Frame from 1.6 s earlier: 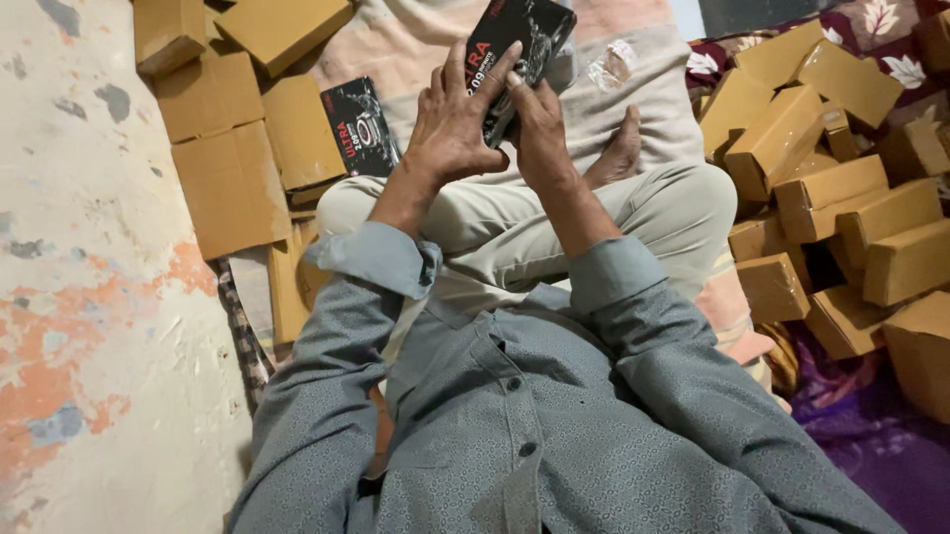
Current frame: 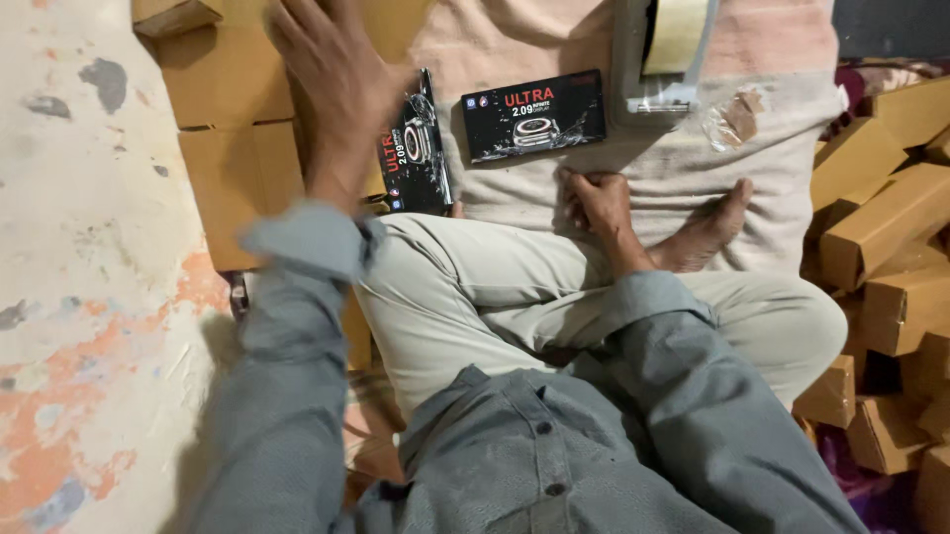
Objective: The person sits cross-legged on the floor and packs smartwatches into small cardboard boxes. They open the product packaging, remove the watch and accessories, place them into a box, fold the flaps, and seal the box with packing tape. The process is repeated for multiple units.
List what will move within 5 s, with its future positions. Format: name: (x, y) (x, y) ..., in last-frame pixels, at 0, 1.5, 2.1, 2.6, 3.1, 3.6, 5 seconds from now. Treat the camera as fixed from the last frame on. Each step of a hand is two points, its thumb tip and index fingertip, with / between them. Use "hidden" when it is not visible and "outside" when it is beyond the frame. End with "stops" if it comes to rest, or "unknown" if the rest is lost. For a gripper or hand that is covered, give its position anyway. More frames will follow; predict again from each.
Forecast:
black ULTRA smartwatch box: (533, 116) (533, 116) (533, 116) (537, 98) (614, 226) (617, 306) hidden
small brown cardboard box: (389, 27) (545, 328) (489, 307) (493, 304) (556, 383) (580, 421) (581, 432)
right hand: (567, 169)/(565, 190) (567, 258)/(612, 219) (586, 175)/(566, 180) (571, 100)/(581, 118) (694, 222)/(762, 167) (646, 311)/(666, 259) (614, 322)/(612, 314)

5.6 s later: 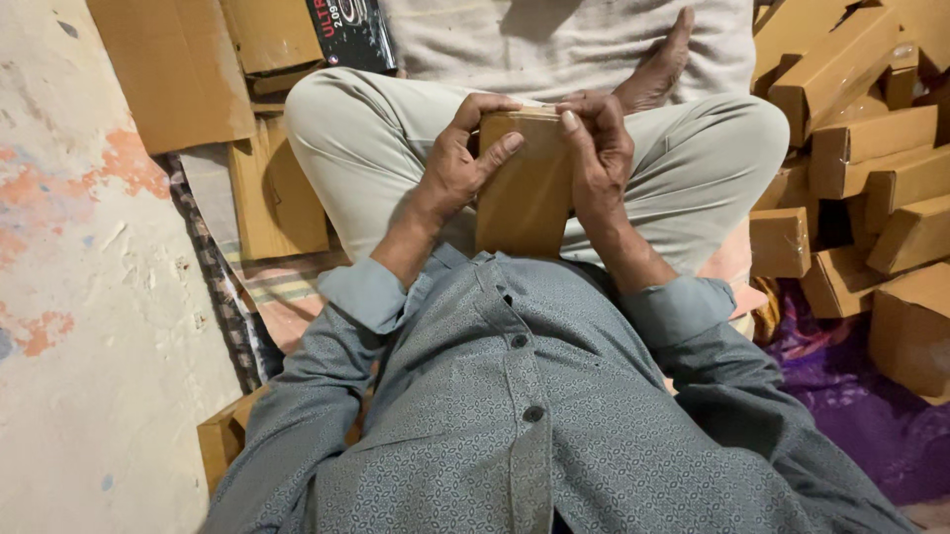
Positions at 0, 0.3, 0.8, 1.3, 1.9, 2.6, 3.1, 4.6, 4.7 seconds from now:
small brown cardboard box: (524, 181) (526, 177) (519, 87) (547, 87) (538, 75) (499, 24) (509, 122) (558, 138) (559, 139)
strip of clear tape: hidden hidden hidden hidden outside outside (579, 152) (566, 115) (572, 115)
left hand: (515, 138)/(514, 113) (528, 136)/(520, 102) (548, 14)/outside (581, 19)/outside (575, 3)/outside outside (513, 109)/(482, 87) (537, 206)/(538, 104) (541, 207)/(547, 107)
right hand: (566, 119)/(564, 111) (559, 120)/(558, 108) outside outside outside outside/(614, 9) (577, 107)/(631, 6) (555, 126)/(589, 99) (559, 120)/(582, 105)

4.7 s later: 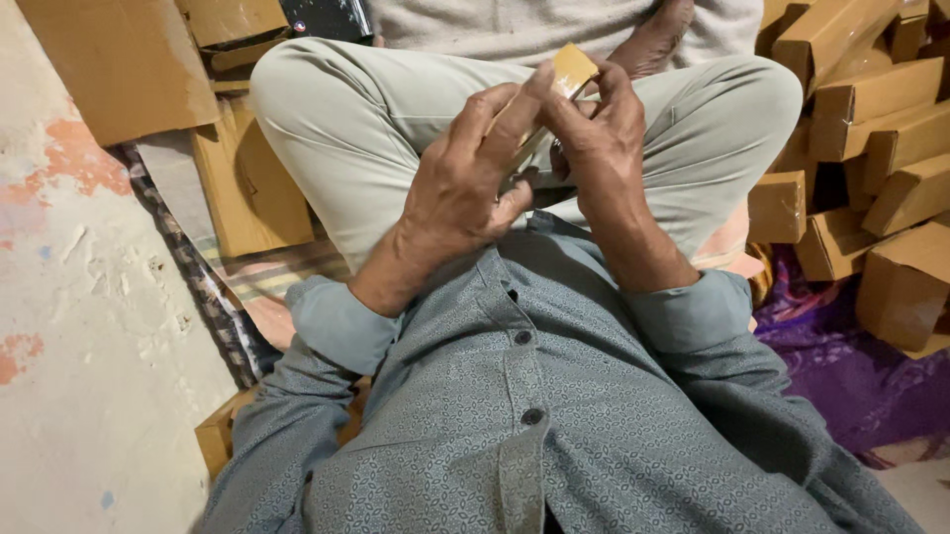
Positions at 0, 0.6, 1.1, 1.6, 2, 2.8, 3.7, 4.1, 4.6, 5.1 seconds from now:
small brown cardboard box: (546, 111) (509, 124) (457, 108) (482, 46) outside outside outside outside outside outside
left hand: (527, 187)/(535, 81) (528, 139)/(486, 51) (446, 62)/(397, 50) (401, 10)/outside outside outside outside outside outside outside
right hand: (546, 89)/(571, 70) (507, 106)/(551, 34) (488, 138)/(522, 98) (565, 11)/outside outside outside outside outside outside outside

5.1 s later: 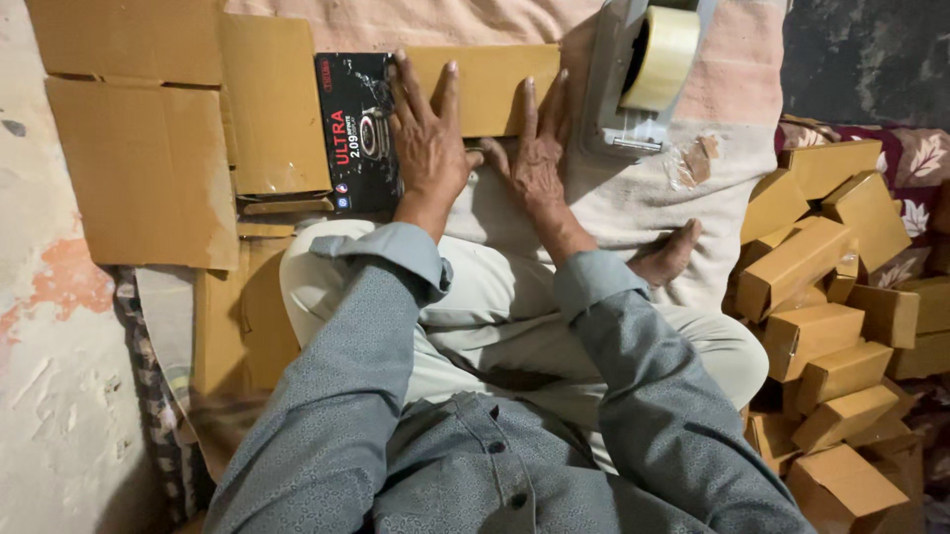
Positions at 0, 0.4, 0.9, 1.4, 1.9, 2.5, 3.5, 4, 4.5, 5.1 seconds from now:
small brown cardboard box: (482, 90) (491, 75) (485, 51) (475, 52) (482, 67) (514, 165) (513, 200) (498, 144) (649, 149) (885, 368)
left hand: (480, 147)/(451, 62) (478, 129)/(453, 61) (496, 97)/(444, 32) (473, 52)/(421, 34) (450, 56)/(387, 27) (496, 134)/(459, 80) (507, 112)/(485, 93) (484, 92)/(430, 69) (496, 116)/(497, 92) (485, 276)/(480, 270)
right hand: (487, 136)/(531, 79) (510, 124)/(539, 70) (520, 58)/(536, 31) (523, 35)/(550, 41) (551, 83)/(594, 37) (511, 145)/(541, 120) (514, 142)/(531, 149) (533, 92)/(535, 107) (691, 219)/(670, 227) (849, 359)/(836, 348)

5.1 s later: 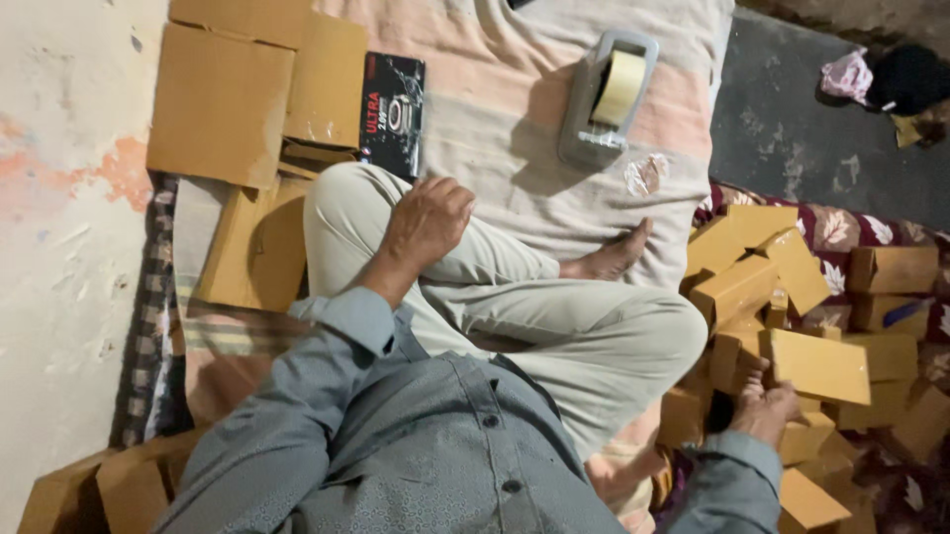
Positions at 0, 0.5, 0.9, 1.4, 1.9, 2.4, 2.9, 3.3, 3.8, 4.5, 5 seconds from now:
black ULTRA smartwatch box: (392, 114) (392, 114) (392, 114) (392, 114) (392, 114) (392, 114) (392, 114) (388, 100) (469, 105) (445, 107) (441, 116)
small brown cardboard box: (818, 366) (787, 339) stops
left hand: (470, 206)/(467, 201) (478, 220)/(468, 213) (475, 222)/(468, 217) (347, 88)/(344, 89) (370, 108)/(362, 106) (381, 123)/(374, 120) (387, 134)/(369, 113) (401, 130)/(373, 98) (473, 137)/(449, 95) (455, 111)/(441, 119) (437, 110)/(419, 83)
right hand: (788, 359)/(777, 352) (761, 289)/(763, 280) (535, 226)/(538, 207) (518, 231)/(518, 222) (516, 224)/(517, 218) (523, 224)/(523, 220) (522, 227)/(525, 218) (520, 228)/(521, 222) (517, 222)/(515, 216) (455, 137)/(453, 117) (460, 143)/(465, 130)

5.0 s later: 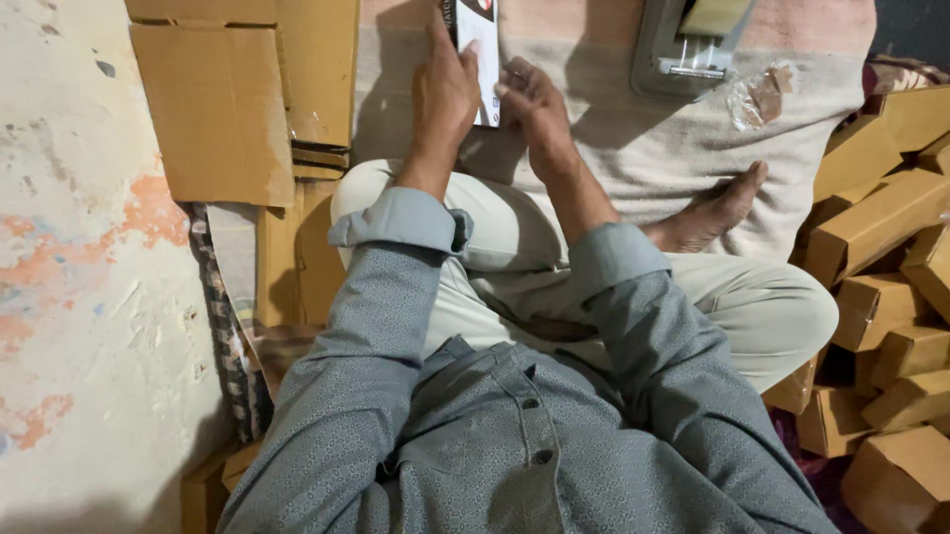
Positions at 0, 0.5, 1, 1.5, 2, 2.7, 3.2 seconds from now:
black ULTRA smartwatch box: (475, 52) (513, 49) (523, 52) (568, 54) (551, 71) (541, 54) (418, 5)
left hand: (469, 45)/(442, 10) (465, 21)/(487, 15) (484, 26)/(504, 20) (521, 61)/(538, 38) (518, 33)/(512, 57) (507, 53)/(518, 10) (472, 42)/(441, 4)
right hand: (504, 89)/(509, 64) (550, 50)/(533, 49) (576, 53)/(554, 51) (611, 62)/(586, 60) (602, 48)/(579, 61) (598, 42)/(584, 11) (554, 94)/(568, 66)

